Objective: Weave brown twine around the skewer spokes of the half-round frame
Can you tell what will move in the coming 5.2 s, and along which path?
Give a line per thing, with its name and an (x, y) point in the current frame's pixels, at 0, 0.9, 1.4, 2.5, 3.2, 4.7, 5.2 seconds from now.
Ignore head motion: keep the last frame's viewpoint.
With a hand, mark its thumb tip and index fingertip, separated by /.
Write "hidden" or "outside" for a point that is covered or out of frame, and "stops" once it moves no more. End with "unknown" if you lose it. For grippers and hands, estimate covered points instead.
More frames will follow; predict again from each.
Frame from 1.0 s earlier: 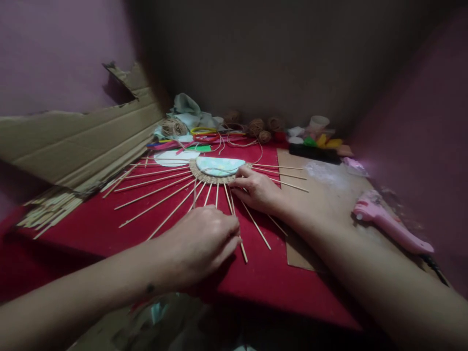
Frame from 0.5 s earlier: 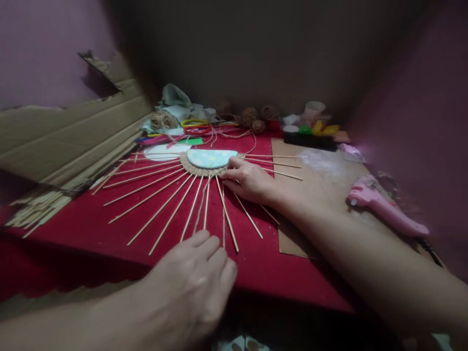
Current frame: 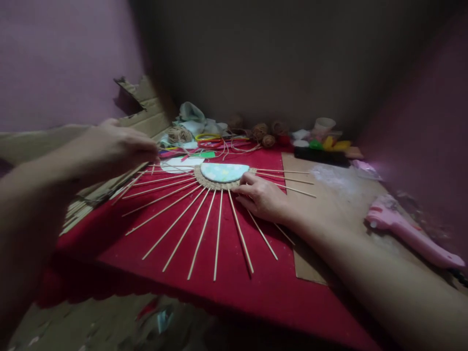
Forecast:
brown twine strand: (179, 170) (202, 170) (204, 174) (204, 177) (198, 196) hidden hidden
left hand: (157, 154)/(153, 160) (210, 183)/(206, 189) (210, 183)/(205, 190) (210, 186)/(206, 190) (191, 201)/(189, 204) unknown
right hand: (238, 197)/(234, 196) (238, 198)/(233, 174) (239, 198)/(233, 167) (223, 198)/(215, 192) (242, 195)/(218, 179) (215, 208)/(220, 199) (214, 206)/(216, 207)

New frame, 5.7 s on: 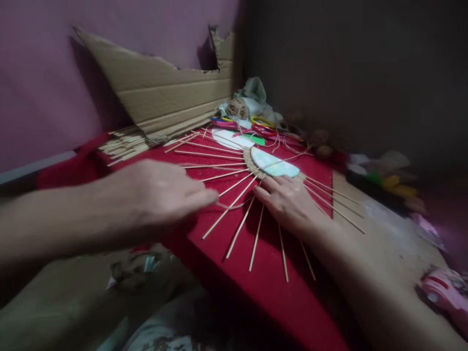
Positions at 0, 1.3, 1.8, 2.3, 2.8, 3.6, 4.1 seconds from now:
half-round frame with skewer spokes: (269, 171) (276, 168) (276, 169) (272, 170) (272, 170) (273, 169) (279, 166)
brown twine strand: (230, 207) (251, 144) (255, 156) (251, 152) (250, 149) (253, 153) (259, 175)
left hand: (196, 201)/(202, 210) (258, 138)/(262, 141) (248, 163)/(246, 163) (248, 159)/(246, 161) (250, 159)/(243, 159) (250, 172)/(251, 169) (256, 173)/(252, 178)
right hand: (260, 194)/(259, 195) (256, 191)/(258, 198) (261, 188)/(260, 198) (304, 172)/(296, 164) (288, 201)/(290, 190) (311, 186)/(302, 173) (283, 190)/(274, 180)

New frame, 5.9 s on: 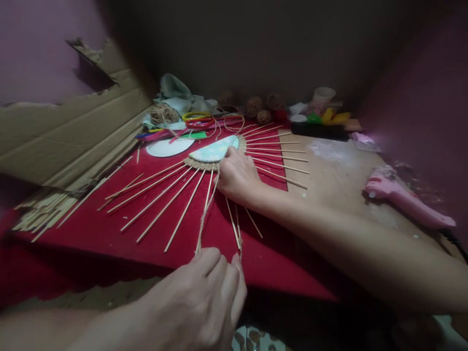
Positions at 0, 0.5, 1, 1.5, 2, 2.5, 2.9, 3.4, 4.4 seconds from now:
half-round frame with skewer spokes: (218, 157) (217, 156) (213, 155) (212, 152) (211, 153) (210, 152) (209, 152) (209, 152) (210, 158)
brown twine strand: (204, 216) (185, 175) (174, 152) (193, 165) (188, 163) (188, 164) (188, 162) (186, 163) (176, 212)
right hand: (221, 173)/(221, 174) (224, 172)/(225, 176) (231, 173)/(221, 164) (229, 173)/(219, 159) (230, 172)/(219, 160) (210, 183)/(201, 186) (217, 178)/(199, 173) (221, 181)/(200, 162) (204, 182)/(201, 182)

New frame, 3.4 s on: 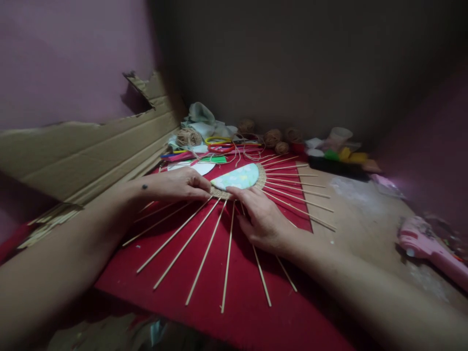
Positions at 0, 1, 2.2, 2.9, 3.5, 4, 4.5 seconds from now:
brown twine strand: (211, 191) (205, 244) hidden (199, 180) (212, 190) (148, 183) (148, 183)
left hand: (211, 199)/(208, 204) (180, 277)/(169, 296) unknown
right hand: (244, 214)/(225, 192) (226, 212)/(221, 210) (222, 219)/(223, 219) (229, 206)/(213, 201) (230, 204)/(212, 188) (242, 189)/(235, 185) (238, 203)/(238, 205)

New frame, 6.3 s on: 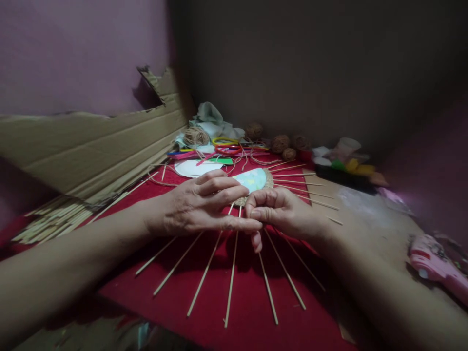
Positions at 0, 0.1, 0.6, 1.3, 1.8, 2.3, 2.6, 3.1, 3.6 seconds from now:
brown twine strand: (156, 181) (156, 181) (156, 181) (156, 181) (156, 181) (156, 181) (156, 181) (214, 189) (215, 191)
left hand: (229, 223)/(254, 225) (229, 222)/(254, 223) (232, 223)/(256, 223) (232, 219)/(254, 219) (226, 203)/(249, 203) (224, 191)/(221, 196) (218, 185)/(228, 186) (214, 198)/(210, 201) (212, 197)/(207, 199)
right hand: (249, 212)/(252, 221) (248, 211)/(252, 220) (245, 211)/(250, 227) (252, 213)/(253, 217) (254, 189)/(258, 201) outside (203, 350)/outside (253, 202)/(240, 194) (246, 213)/(229, 200)

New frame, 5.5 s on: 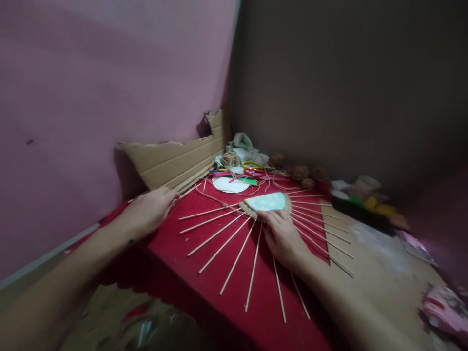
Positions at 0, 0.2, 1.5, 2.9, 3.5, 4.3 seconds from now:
brown twine strand: (216, 199) (216, 199) (234, 203) (209, 243) (222, 214) (231, 194)
right hand: (268, 227)/(255, 214) (268, 227)/(255, 214) (267, 225)/(255, 213) (246, 218)/(238, 218) (242, 219)/(241, 222) (248, 213)/(239, 200)

